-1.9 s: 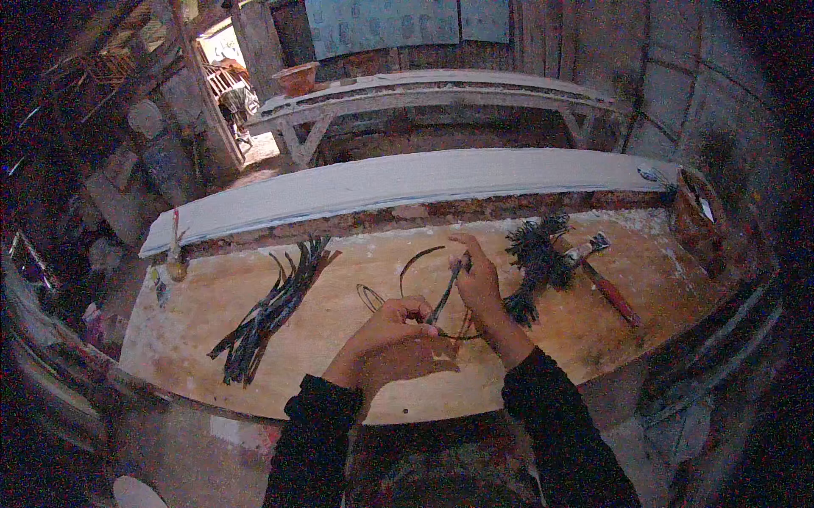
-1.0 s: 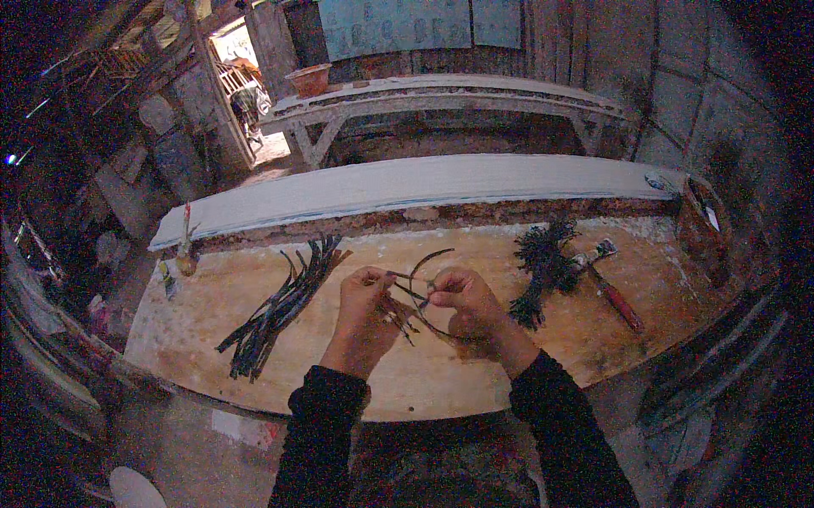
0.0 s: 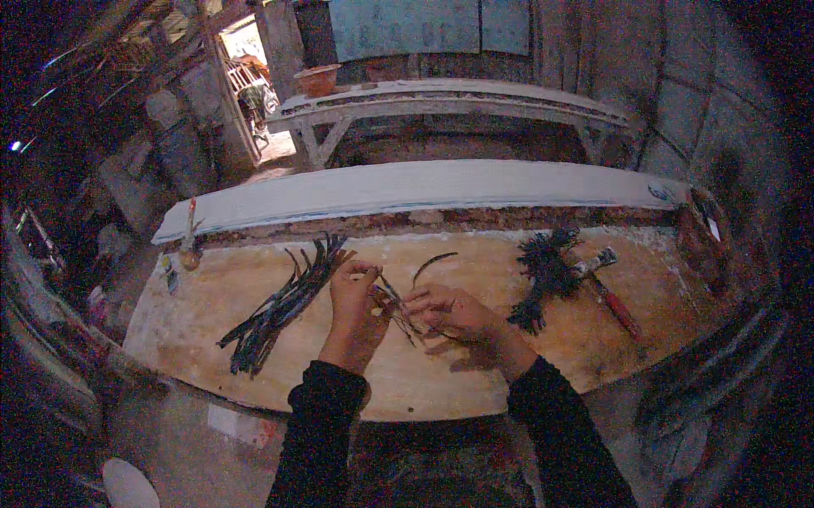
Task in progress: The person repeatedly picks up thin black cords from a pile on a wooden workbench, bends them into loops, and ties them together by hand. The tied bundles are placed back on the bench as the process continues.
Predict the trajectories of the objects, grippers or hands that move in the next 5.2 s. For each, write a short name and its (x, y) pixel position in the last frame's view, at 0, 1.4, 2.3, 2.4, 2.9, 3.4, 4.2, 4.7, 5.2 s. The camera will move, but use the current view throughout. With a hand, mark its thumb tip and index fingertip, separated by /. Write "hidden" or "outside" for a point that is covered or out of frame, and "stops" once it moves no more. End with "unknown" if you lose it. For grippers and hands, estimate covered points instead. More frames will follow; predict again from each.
thin black cord: (393, 292) (389, 292) (435, 272) (424, 268) (402, 287) (444, 285) (404, 283) (447, 288) (432, 262)
left hand: (376, 266)/(372, 272) (376, 267)/(371, 269) (414, 289)/(409, 291) (397, 274)/(389, 275) (389, 268)/(383, 270) (431, 315)/(423, 314) (392, 270)/(388, 273) (439, 322)/(437, 321) (407, 274)/(403, 277)
right hand: (419, 319)/(415, 316) (414, 312)/(406, 318) (456, 257)/(456, 253) (448, 261)/(449, 259) (422, 306)/(420, 301) (447, 260)/(450, 254) (420, 297)/(420, 292) (447, 262)/(443, 254) (458, 254)/(455, 249)

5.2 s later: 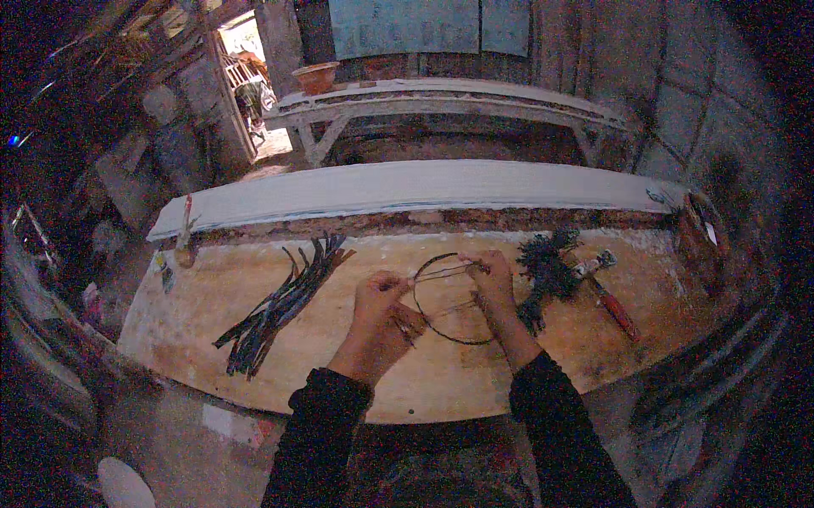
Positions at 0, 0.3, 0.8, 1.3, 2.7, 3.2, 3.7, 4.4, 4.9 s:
thin black cord: (439, 272) (387, 291) (415, 284) (454, 303) (412, 290) (438, 287) (434, 288) (402, 282) (391, 299)
left hand: (414, 284)/(410, 287) (376, 265)/(370, 268) (408, 284)/(401, 283) (448, 329)/(446, 328) (395, 274)/(390, 273) (423, 291)/(421, 294) (419, 285)/(411, 284) (372, 274)/(368, 274) (371, 283)/(363, 269)
right hand: (465, 265)/(462, 259) (413, 326)/(405, 323) (425, 307)/(428, 304) (452, 274)/(455, 273) (437, 319)/(436, 316) (452, 281)/(461, 280) (452, 274)/(453, 271) (436, 295)/(434, 284) (408, 328)/(409, 314)

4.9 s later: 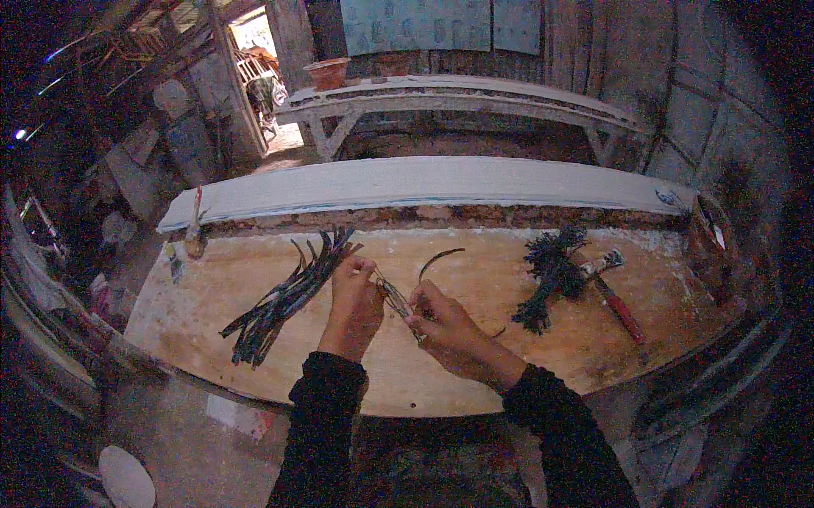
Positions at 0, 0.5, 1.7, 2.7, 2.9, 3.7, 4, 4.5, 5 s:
thin black cord: (421, 276) (423, 299) (414, 256) (441, 248) (441, 223) (409, 247) (411, 246) (407, 251) (399, 252)
left hand: (375, 278)/(368, 264) (371, 272)/(361, 259) (361, 261)/(365, 238) (382, 288)/(381, 290) (383, 275)/(380, 276) (425, 287)/(426, 284) (425, 288)/(426, 284) (423, 283)/(422, 284) (415, 278)/(413, 280)
right hand: (409, 322)/(411, 308) (443, 325)/(456, 316) (469, 259)/(462, 268) (506, 239)/(507, 222) (496, 244)/(493, 236) (427, 293)/(429, 290) (429, 294)/(430, 294) (425, 297)/(429, 296) (419, 309)/(423, 291)

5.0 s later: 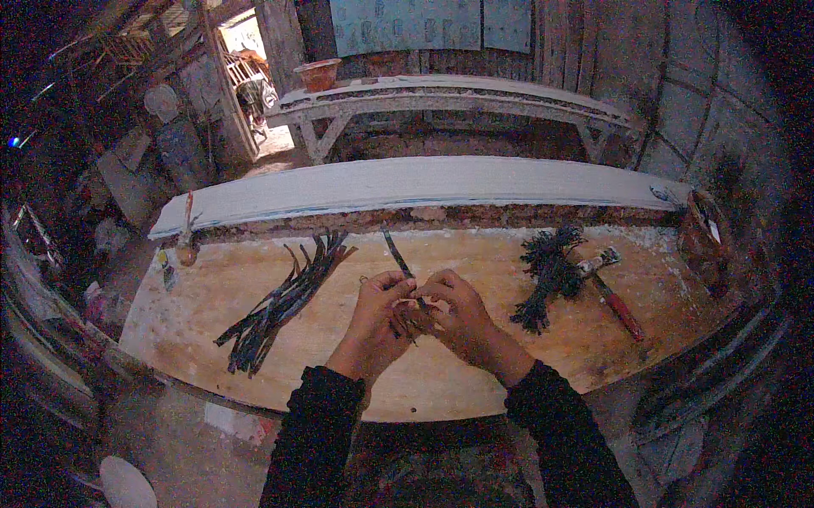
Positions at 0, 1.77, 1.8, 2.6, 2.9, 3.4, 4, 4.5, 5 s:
thin black cord: (397, 254) (449, 252) (452, 252) (426, 288) (432, 299) (425, 288) stops
left hand: (413, 280)/(411, 282) (424, 290)/(421, 292) (423, 291)/(420, 292) (425, 292)/(419, 278) (426, 304)/(425, 287) (422, 296)/(400, 263) (415, 293)/(402, 269) (420, 292)/(419, 285) (422, 292)/(423, 286)
right hand: (419, 311)/(422, 293) (432, 300)/(432, 296) (432, 302)/(433, 296) (429, 290)/(432, 289) stops

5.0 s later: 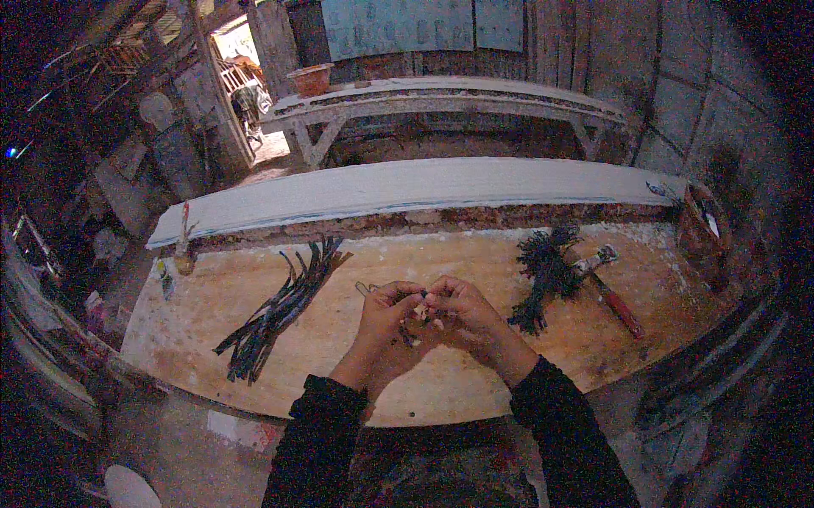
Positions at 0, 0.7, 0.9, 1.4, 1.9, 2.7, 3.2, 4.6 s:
thin black cord: (424, 297) (418, 300) (418, 300) (435, 270) (437, 276) (416, 275) (442, 283) (407, 267)
left hand: (420, 297)/(421, 291) (410, 294)/(410, 290) (402, 288)/(402, 285) (420, 294)/(413, 272) (404, 291)/(400, 269) (399, 282)/(385, 260) (422, 308)/(417, 297) (382, 261)/(374, 262)
right hand: (429, 295)/(430, 295) (420, 300)/(422, 295) (424, 297)/(431, 296) (432, 282)/(430, 273) (443, 268)/(442, 271) (437, 285)/(438, 275) (457, 266)/(457, 254) (436, 278)/(435, 272)

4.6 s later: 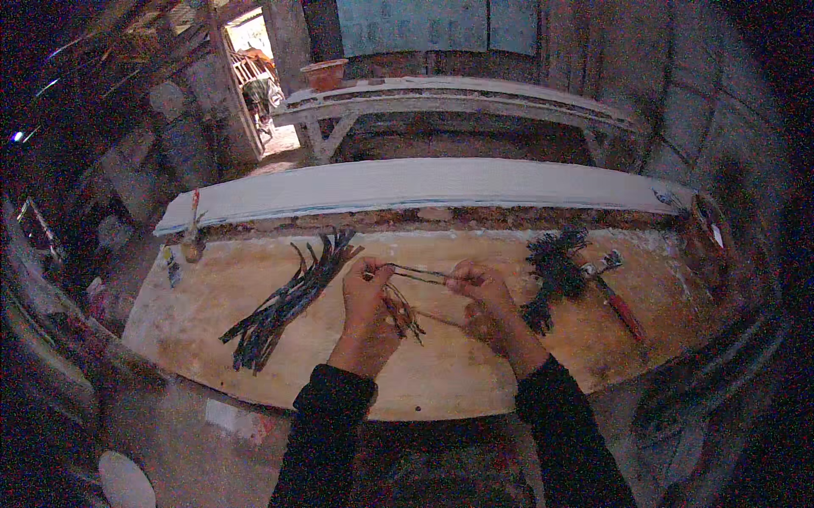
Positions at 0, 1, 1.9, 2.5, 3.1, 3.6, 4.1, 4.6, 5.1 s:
thin black cord: (418, 273) (452, 283) (422, 284) (425, 274) (422, 283) (457, 291) (406, 279) (406, 295) (454, 287)
left hand: (393, 266)/(385, 268) (431, 306)/(425, 305) (407, 282)/(404, 284) (401, 275)/(397, 281) (407, 282)/(404, 284) (445, 328)/(439, 324) (382, 266)/(375, 270) (394, 278)/(389, 278) (446, 317)/(439, 315)
right hand: (448, 285)/(448, 279) (465, 258)/(465, 257) (433, 302)/(436, 296) (452, 274)/(454, 271) (433, 307)/(435, 298) (457, 266)/(455, 260) (437, 292)/(437, 286) (424, 319)/(422, 312) (460, 264)/(460, 256)

